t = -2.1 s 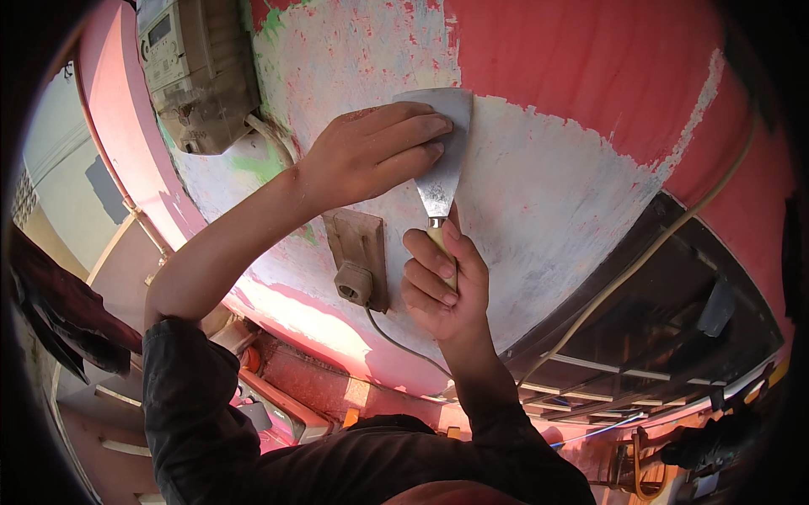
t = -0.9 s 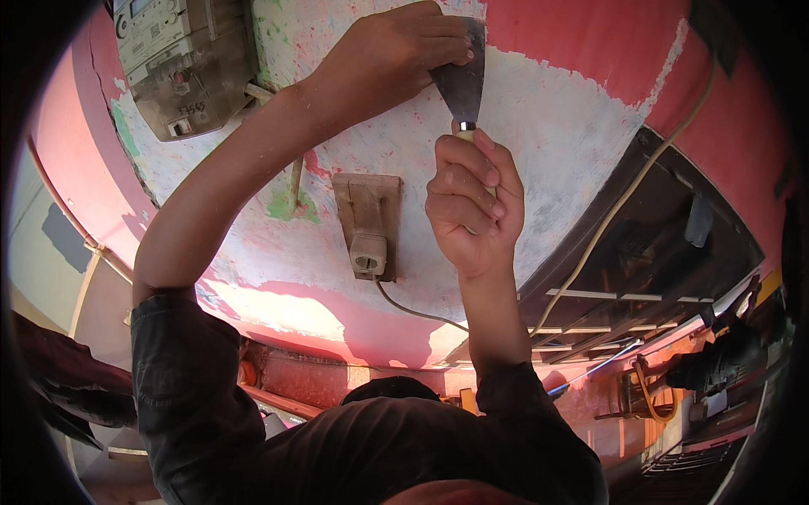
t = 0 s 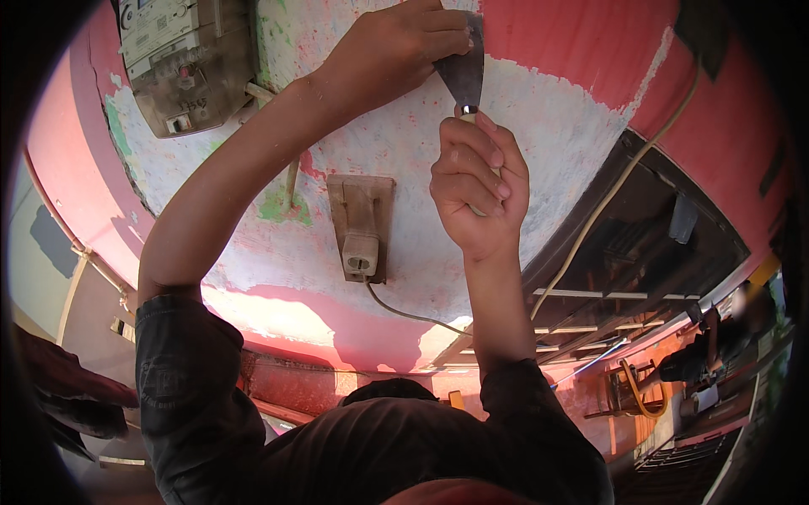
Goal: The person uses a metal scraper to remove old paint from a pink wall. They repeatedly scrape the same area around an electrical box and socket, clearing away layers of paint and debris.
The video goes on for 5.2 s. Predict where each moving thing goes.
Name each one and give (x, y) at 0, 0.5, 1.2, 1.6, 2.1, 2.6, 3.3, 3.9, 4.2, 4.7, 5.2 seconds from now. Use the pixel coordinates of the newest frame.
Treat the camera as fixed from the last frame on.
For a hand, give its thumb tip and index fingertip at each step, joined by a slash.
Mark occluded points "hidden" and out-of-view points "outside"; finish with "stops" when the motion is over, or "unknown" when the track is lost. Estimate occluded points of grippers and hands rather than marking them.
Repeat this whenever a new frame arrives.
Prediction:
metal scraper with cream handle: (466, 93) (465, 43) (469, 54) (492, 162) (448, 292) (466, 289) (458, 304) (460, 283) (508, 205) (512, 163) (511, 190)
left hand: (440, 44)/(454, 42) (437, 9)/(454, 8) (446, 13)/(459, 7) (394, 186)/(423, 168) (373, 329)/(376, 326) (413, 336)/(420, 322) (473, 357)/(468, 344) (482, 332)/(474, 325) (461, 304)/(466, 284) (392, 190)/(376, 194) (391, 210)/(345, 214)
right hand: (482, 104)/(495, 138) (482, 62)/(494, 102) (492, 65)/(502, 107) (502, 205)/(488, 165) (445, 328)/(448, 307) (471, 319)/(462, 310) (475, 331)/(470, 320) (473, 305)/(474, 265) (508, 234)/(509, 191) (503, 187)/(516, 130) (504, 212)/(516, 157)

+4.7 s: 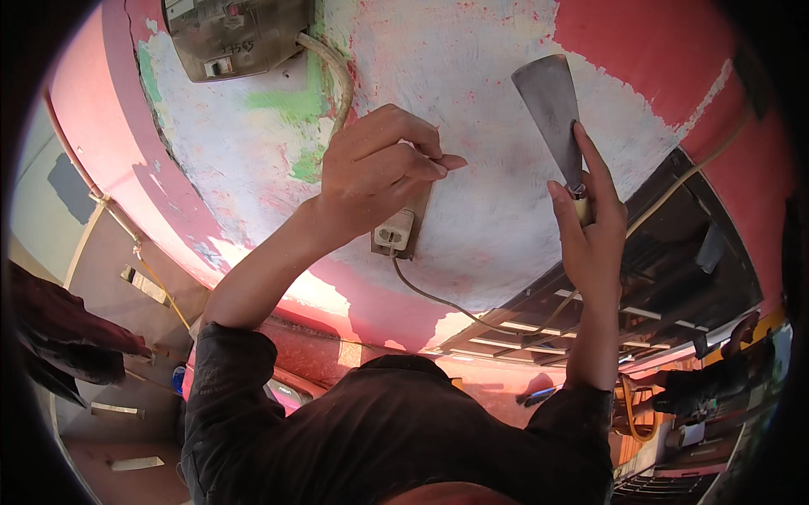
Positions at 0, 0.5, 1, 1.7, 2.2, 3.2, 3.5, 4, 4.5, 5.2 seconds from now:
metal scraper with cream handle: (568, 162) (562, 188) (558, 162) (511, 106) (513, 67) (512, 34) (510, 32) (521, 29) (531, 34) (537, 49)
left hand: (444, 166)/(429, 168) (440, 187)/(393, 184) (469, 164)/(475, 149) (461, 64)/(496, 49) (475, 31)/(491, 19) outside outside outside outside outside
right hand: (554, 184)/(576, 129) (552, 209)/(573, 156) (541, 204)/(572, 132) (486, 137)/(520, 77) (535, 95)/(522, 82) (534, 57)/(531, 95) (533, 53)/(534, 93) (545, 52)/(542, 90) (556, 60)/(553, 97) (561, 69)/(561, 105)

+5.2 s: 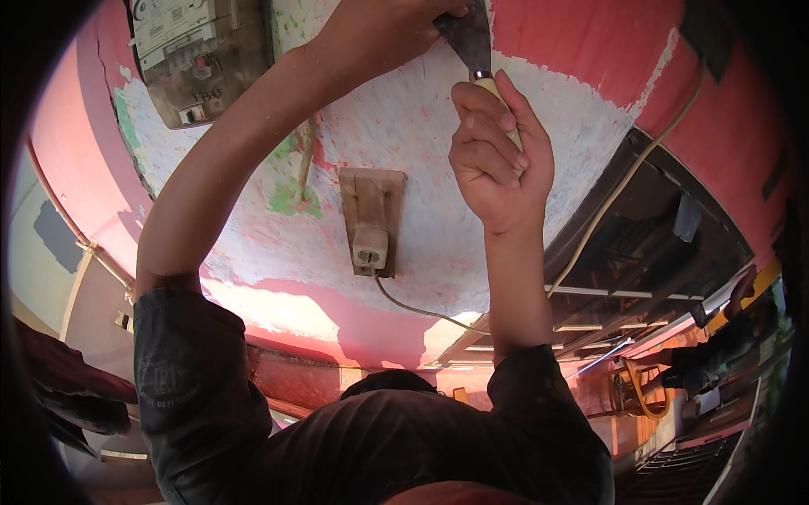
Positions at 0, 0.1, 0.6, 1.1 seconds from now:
metal scraper with cream handle: (478, 61) (476, 53) (474, 55) (458, 229)
left hand: (437, 16)/(449, 14) (436, 10)/(449, 6) (440, 13)/(451, 9) (423, 271)/(431, 252)
right hand: (502, 76)/(504, 110) (500, 72)/(503, 105) (498, 69)/(499, 100) (466, 254)/(454, 247)

